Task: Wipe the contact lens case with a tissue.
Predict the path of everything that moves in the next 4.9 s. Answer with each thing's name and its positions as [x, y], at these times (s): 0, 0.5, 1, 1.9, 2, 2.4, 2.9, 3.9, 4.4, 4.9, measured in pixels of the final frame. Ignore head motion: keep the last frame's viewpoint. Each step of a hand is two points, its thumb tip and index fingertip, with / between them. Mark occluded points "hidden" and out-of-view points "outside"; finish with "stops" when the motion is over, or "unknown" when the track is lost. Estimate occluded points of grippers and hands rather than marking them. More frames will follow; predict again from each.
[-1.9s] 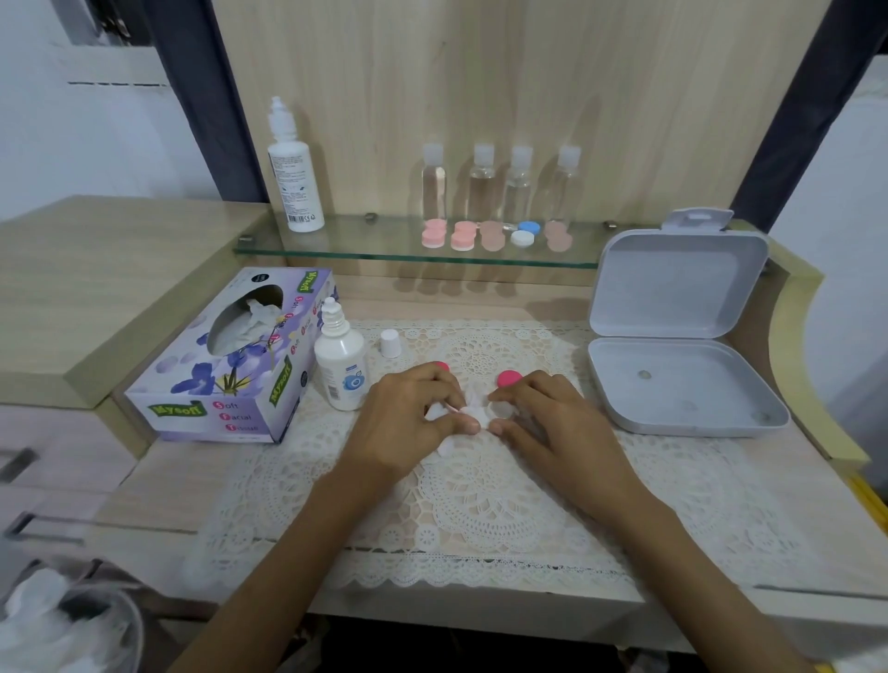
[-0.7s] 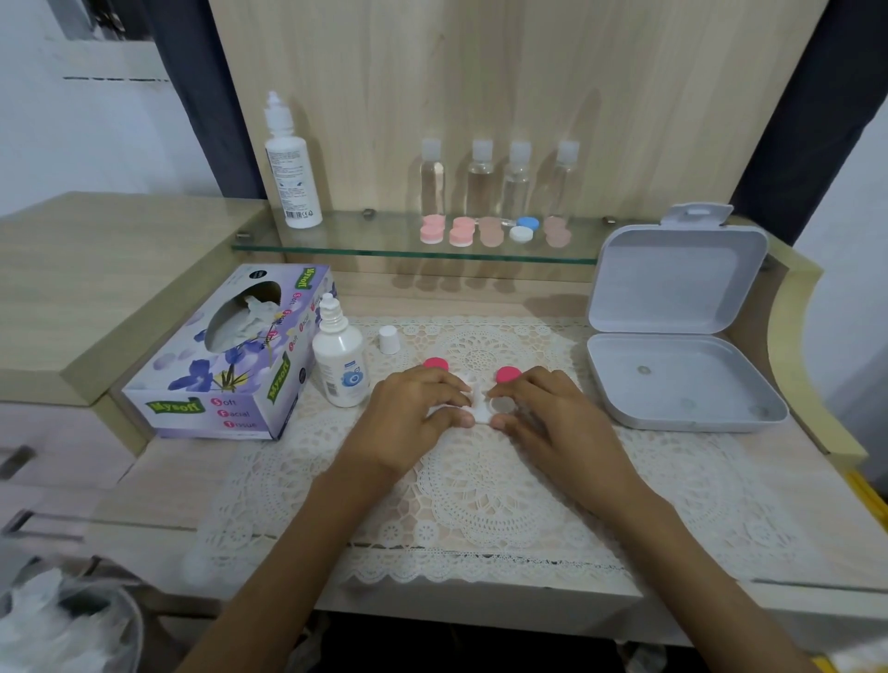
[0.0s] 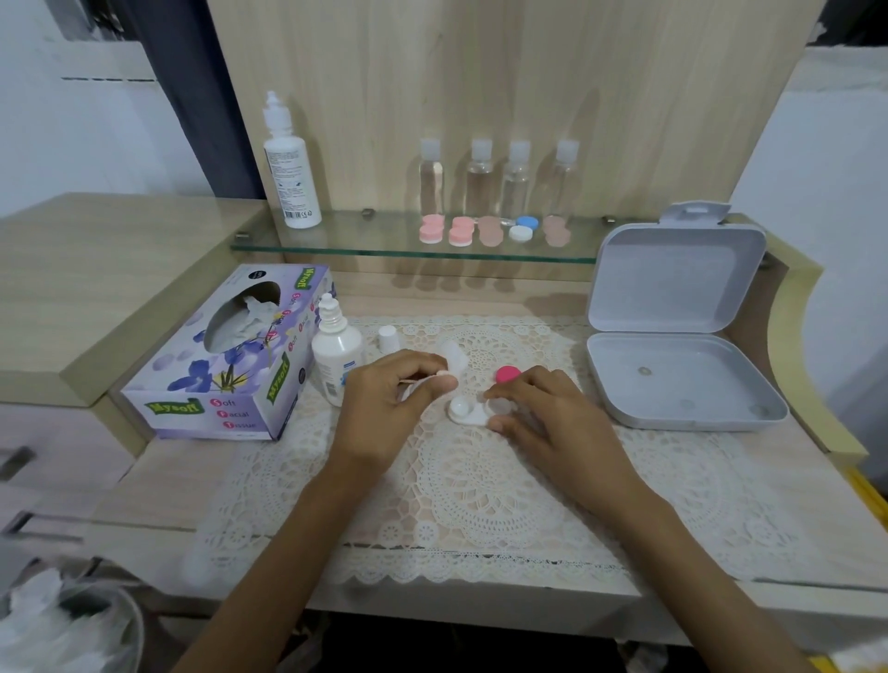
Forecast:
white tissue: [444, 365] [482, 390] [528, 391] [508, 413] [509, 413] [505, 407] [504, 408] [511, 406] [503, 413] [512, 413]
left hand: [450, 377]/[450, 375] [480, 398]/[482, 377] [474, 410]/[477, 382] [475, 418]/[480, 390] stops
right hand: [492, 417]/[486, 393] [494, 406]/[489, 382] [548, 370]/[569, 364] [488, 419]/[490, 407] [490, 416]/[492, 406] [485, 421]/[497, 402] [498, 420]/[491, 408] [495, 415]/[497, 397] [493, 417]/[493, 406] [491, 419]/[487, 404]

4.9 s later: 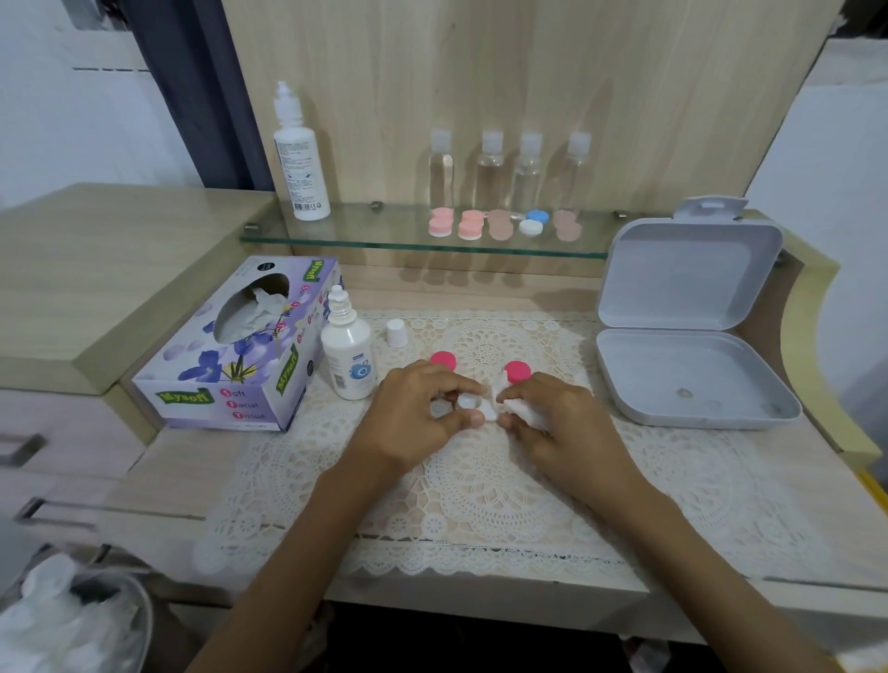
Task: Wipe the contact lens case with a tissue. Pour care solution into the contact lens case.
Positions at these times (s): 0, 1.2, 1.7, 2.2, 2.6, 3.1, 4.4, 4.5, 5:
white tissue: [520, 408] [539, 392] [385, 481] outside outside outside hidden hidden hidden
left hand: [484, 416]/[489, 386] [484, 417]/[483, 376] [293, 474]/[308, 444] outside outside outside [148, 447]/[183, 414] [241, 418]/[273, 390] [386, 363]/[316, 301]
right hand: [499, 414]/[496, 398] [523, 385]/[511, 369] [361, 455]/[373, 437] outside [11, 670]/outside outside [194, 473]/[169, 460] [286, 432]/[262, 422] [493, 416]/[488, 375]

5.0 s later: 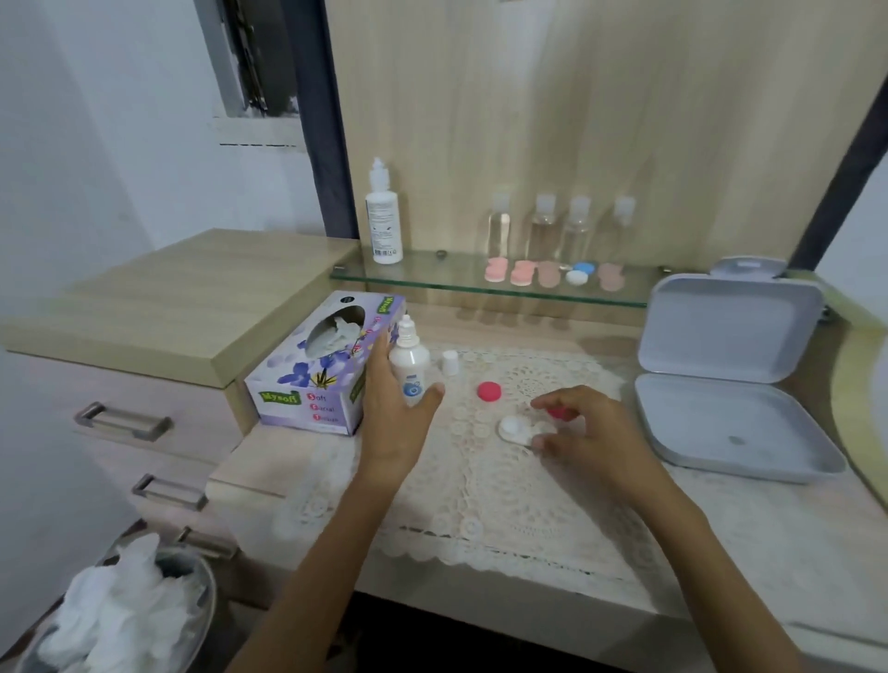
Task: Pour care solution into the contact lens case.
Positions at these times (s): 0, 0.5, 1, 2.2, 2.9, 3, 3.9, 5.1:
small white solution bottle with blue label: [409, 365] [435, 370] [447, 404] [460, 398] [460, 399] [459, 399] [482, 403] [490, 400]
left hand: [440, 384]/[388, 328] [452, 392]/[432, 353] [438, 424]/[448, 371] [427, 416]/[459, 376] [426, 423]/[454, 383] [427, 423]/[455, 383] [461, 420]/[489, 375] [457, 419]/[491, 383]
right hand: [531, 440]/[529, 404] [528, 441]/[526, 416] [534, 441]/[530, 415] [533, 441]/[529, 414] [531, 441]/[528, 414] [532, 441]/[528, 415] [532, 440]/[538, 392] [532, 441]/[540, 388]

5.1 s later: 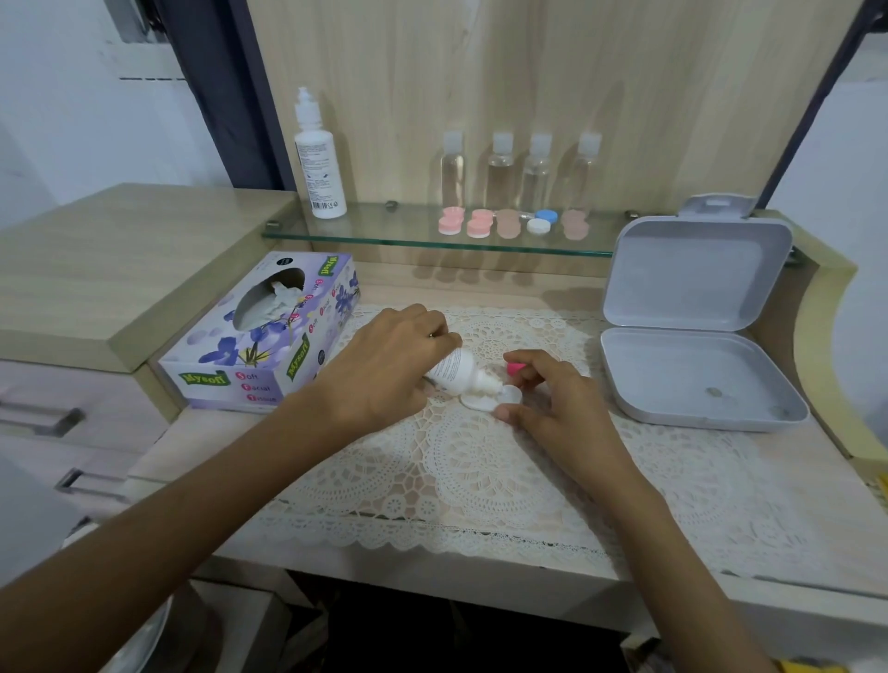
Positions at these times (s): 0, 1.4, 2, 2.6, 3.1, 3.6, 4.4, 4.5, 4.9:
small white solution bottle with blue label: [447, 366] [344, 342] stops
bright pink lens case cap: [448, 353] [448, 353] [457, 358] [472, 389] stops
left hand: [411, 389]/[447, 348] [373, 354]/[321, 297] [446, 359]/[466, 329] [488, 399]/[494, 367] [479, 407]/[497, 368] [483, 405]/[490, 376] [489, 404]/[498, 380] [498, 400]/[497, 374] [480, 402]/[499, 380]

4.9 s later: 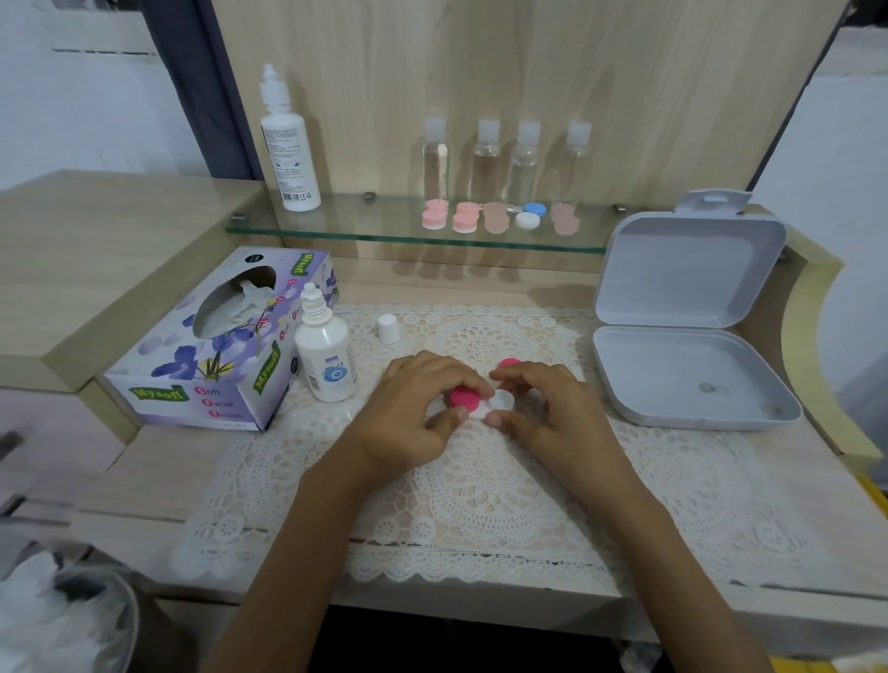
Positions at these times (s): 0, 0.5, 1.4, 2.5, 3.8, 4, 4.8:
bright pink lens case cap: [508, 364] [508, 364] [508, 364] [508, 364] [515, 379] [518, 382] [500, 399]
left hand: [473, 409]/[492, 385] [475, 404]/[487, 382] [494, 412]/[482, 378] [492, 411]/[485, 382] [478, 403]/[481, 382] stops
right hand: [483, 414]/[487, 367] [485, 414]/[488, 369] [485, 414]/[487, 370] [486, 413]/[487, 369] [524, 388]/[505, 371] [523, 387]/[508, 358] [488, 404]/[489, 384]

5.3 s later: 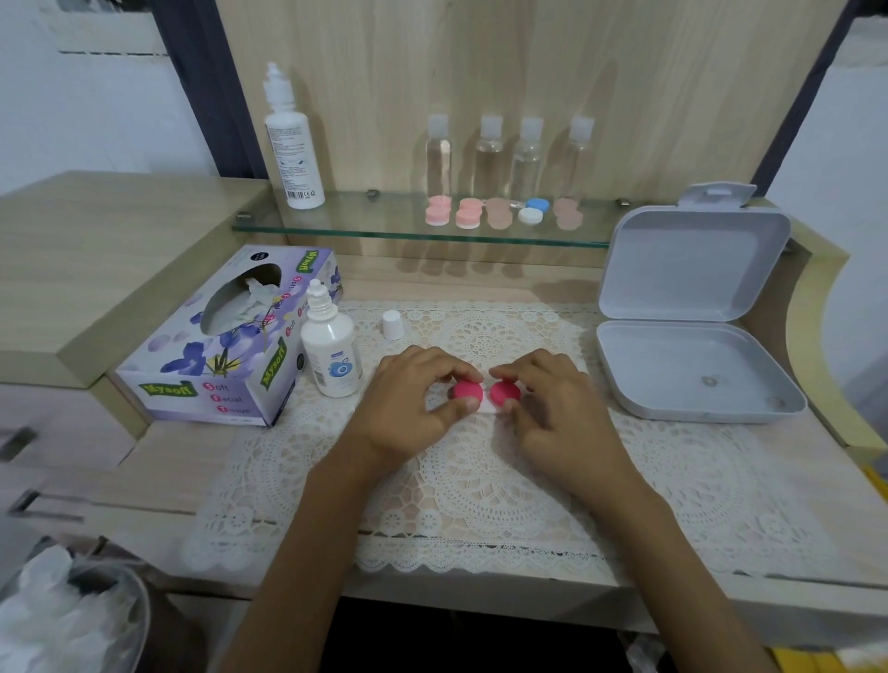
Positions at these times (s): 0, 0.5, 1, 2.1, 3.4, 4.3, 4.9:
right hand: [504, 400]/[487, 369] [469, 408]/[492, 374] [501, 404]/[489, 379] [496, 408]/[490, 381] [497, 401]/[488, 380] [479, 399]/[495, 388] [486, 398]/[490, 381]

